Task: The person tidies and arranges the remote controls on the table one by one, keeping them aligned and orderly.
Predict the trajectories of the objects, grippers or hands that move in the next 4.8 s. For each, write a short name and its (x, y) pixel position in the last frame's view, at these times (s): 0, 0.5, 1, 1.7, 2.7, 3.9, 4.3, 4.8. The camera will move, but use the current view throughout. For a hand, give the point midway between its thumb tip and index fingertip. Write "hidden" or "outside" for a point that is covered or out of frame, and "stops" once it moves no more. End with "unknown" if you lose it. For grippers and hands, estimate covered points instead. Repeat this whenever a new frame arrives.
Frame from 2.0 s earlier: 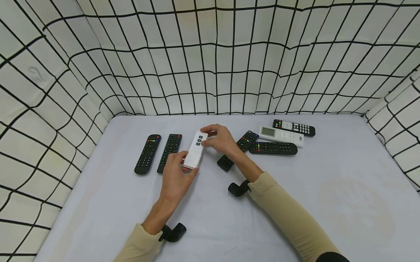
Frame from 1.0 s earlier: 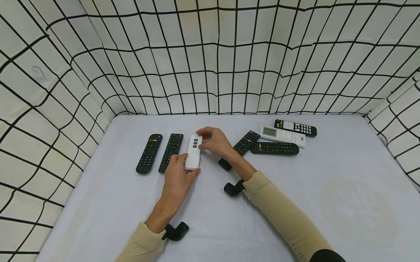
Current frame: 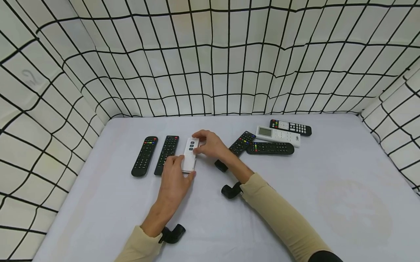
left hand: (182, 166) (186, 162) (200, 162) (208, 161) (211, 161) (219, 162) stops
right hand: (186, 144) (193, 137) (204, 134) (221, 131) (239, 133) (237, 134) stops

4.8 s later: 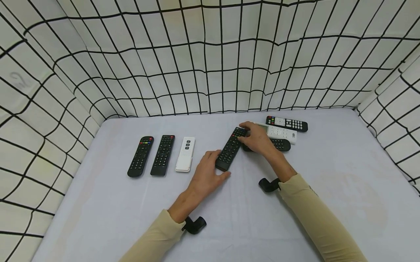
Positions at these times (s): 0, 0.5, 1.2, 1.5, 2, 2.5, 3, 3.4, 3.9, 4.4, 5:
long rectangular black remote: (232, 148) (231, 148) (229, 148) (228, 148) (226, 148) (223, 150) (221, 151) (218, 151) (214, 152) (211, 152) (208, 152)
left hand: (217, 161) (217, 161) (216, 162) (216, 163) (215, 164) (212, 166) (210, 167) (208, 166) (205, 167) (204, 167) (201, 168)
right hand: (231, 132) (231, 132) (229, 130) (227, 130) (224, 130) (221, 131) (217, 132) (213, 133) (207, 136) (203, 137) (198, 138)

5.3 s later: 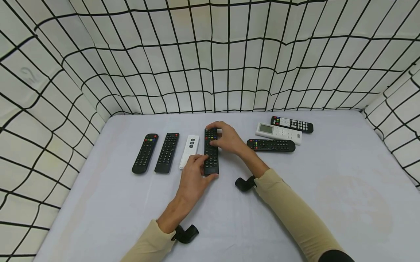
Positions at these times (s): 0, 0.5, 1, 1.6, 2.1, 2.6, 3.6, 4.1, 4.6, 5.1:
left hand: (205, 166) (205, 165) (205, 165) (205, 164) (208, 159) (218, 157) (231, 158) (236, 156) (238, 154) (240, 151)
right hand: (201, 136) (201, 136) (201, 136) (202, 134) (211, 131) (224, 129) (247, 134) (258, 136) (270, 138) (276, 142)

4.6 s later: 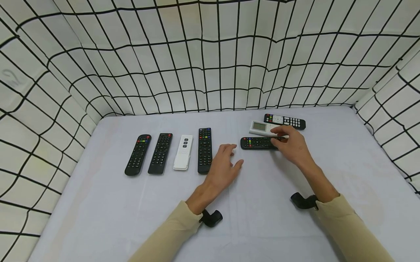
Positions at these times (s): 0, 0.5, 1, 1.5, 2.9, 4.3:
rounded black remote: (264, 143) (264, 143) (264, 143) (264, 143) (262, 144) (252, 147)
left hand: (232, 153) (233, 150) (235, 149) (238, 147) (236, 143) (235, 139)
right hand: (264, 136) (270, 140) (272, 144) (272, 144) (268, 150) (253, 159)

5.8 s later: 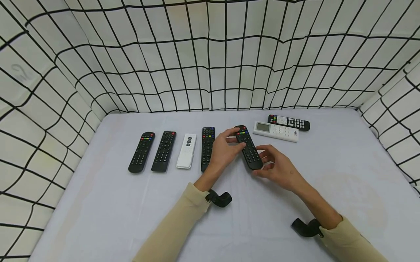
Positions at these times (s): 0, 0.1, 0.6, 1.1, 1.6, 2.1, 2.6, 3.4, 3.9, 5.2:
rounded black remote: (249, 148) (248, 148) (246, 148) (242, 148) (239, 149) (237, 150) (235, 151) (233, 151) stops
left hand: (234, 137) (234, 137) (232, 137) (229, 137) (227, 139) (225, 139) (225, 140) (223, 143) stops
right hand: (246, 160) (245, 160) (242, 161) (239, 161) (235, 161) (233, 161) (232, 161) stops

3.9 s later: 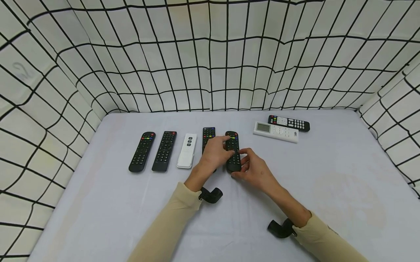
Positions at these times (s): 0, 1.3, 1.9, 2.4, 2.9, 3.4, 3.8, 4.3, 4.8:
left hand: (223, 144) (223, 145) (233, 137) (243, 133) (246, 133) (250, 133) (250, 134) (251, 132) (252, 131)
right hand: (228, 163) (229, 163) (252, 154) (268, 147) (281, 141) (286, 139) stops

